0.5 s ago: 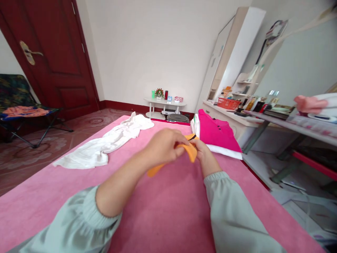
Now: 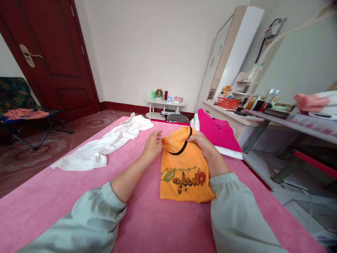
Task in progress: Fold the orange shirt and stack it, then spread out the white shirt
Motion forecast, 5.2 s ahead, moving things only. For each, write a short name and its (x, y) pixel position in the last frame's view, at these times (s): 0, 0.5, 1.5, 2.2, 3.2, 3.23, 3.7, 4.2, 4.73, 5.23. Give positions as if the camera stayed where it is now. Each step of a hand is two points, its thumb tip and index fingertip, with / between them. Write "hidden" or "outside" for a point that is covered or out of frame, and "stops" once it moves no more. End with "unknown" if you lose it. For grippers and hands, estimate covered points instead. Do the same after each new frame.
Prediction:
orange printed shirt: (184, 167) (178, 160) (168, 154) (169, 154) (168, 154) (169, 154) (170, 171) (197, 140) (213, 123) (215, 125)
right hand: (188, 141)/(184, 135) (192, 127)/(188, 118) (175, 151)/(173, 150) (182, 162)/(192, 158) (169, 162)/(172, 152) (171, 163)/(172, 153) (173, 171)/(168, 168) unknown

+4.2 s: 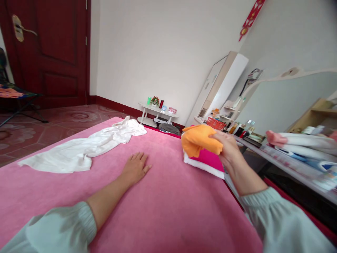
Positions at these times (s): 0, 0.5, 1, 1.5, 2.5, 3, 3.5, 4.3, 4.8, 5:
orange printed shirt: (192, 154) (202, 140) (204, 143) (204, 145) (204, 144) (220, 146) (201, 146) stops

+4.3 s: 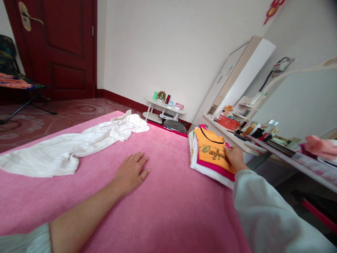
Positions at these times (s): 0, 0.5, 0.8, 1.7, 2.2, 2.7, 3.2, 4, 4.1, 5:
orange printed shirt: (213, 149) (213, 148) (213, 148) (213, 148) (218, 152) (231, 166) stops
white shirt: (79, 145) (79, 145) (79, 145) (79, 145) (79, 145) (79, 145) (77, 140) (123, 179) (128, 220) (162, 204)
left hand: (150, 169)/(148, 157) (150, 169)/(148, 157) (150, 169)/(148, 157) (149, 169)/(149, 158) (149, 169)/(149, 158) (147, 171)/(147, 160) (109, 154)/(111, 141) (163, 210)/(160, 204) outside (135, 171)/(128, 158)

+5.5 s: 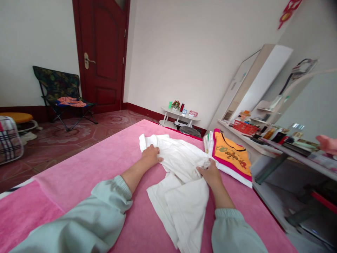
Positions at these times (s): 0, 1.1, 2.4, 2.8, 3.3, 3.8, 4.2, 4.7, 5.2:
white shirt: (180, 179) (162, 184) (174, 174) (161, 186) (172, 165) (187, 155) (172, 169) (182, 161) (185, 141)
left hand: (162, 159)/(159, 154) (144, 146)/(146, 145) (151, 111)/(159, 118) (161, 167)/(162, 163) (169, 150)/(166, 146) (158, 133)/(158, 133) (164, 150)/(160, 151) (168, 157)/(168, 154) unknown
right hand: (199, 166)/(205, 160) (163, 173)/(162, 159) (216, 149)/(216, 149) (193, 176)/(196, 156) (206, 152)/(212, 151) (237, 151)/(241, 153) (188, 174)/(195, 154) (208, 151)/(210, 149) (215, 147)/(216, 141)

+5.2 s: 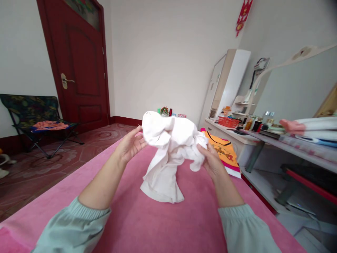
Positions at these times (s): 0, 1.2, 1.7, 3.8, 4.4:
white shirt: (170, 148) (177, 152) (164, 202) (159, 180) (153, 173)
right hand: (197, 148)/(198, 142) (237, 150)/(232, 149) (255, 143)/(247, 141) (152, 145)/(149, 141) (148, 129)/(148, 129)

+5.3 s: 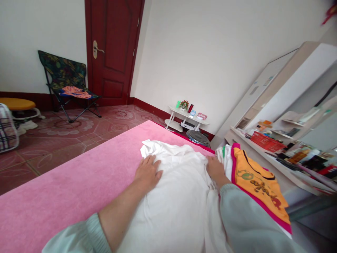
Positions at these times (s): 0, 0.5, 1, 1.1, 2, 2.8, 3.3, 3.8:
white shirt: (176, 197) (173, 212) (173, 212) (173, 212) (173, 212) (173, 200) (188, 226) (173, 218)
left hand: (161, 170)/(161, 161) (162, 171)/(161, 161) (162, 171)/(162, 161) (162, 171)/(162, 161) (161, 172)/(161, 162) (146, 196)/(150, 180) (120, 182)/(121, 176) (108, 196)/(107, 193)
right hand: (210, 162)/(208, 156) (212, 231)/(206, 212) (219, 236)/(211, 217) (219, 236)/(211, 216) (216, 241)/(210, 218) outside/(211, 250) outside outside

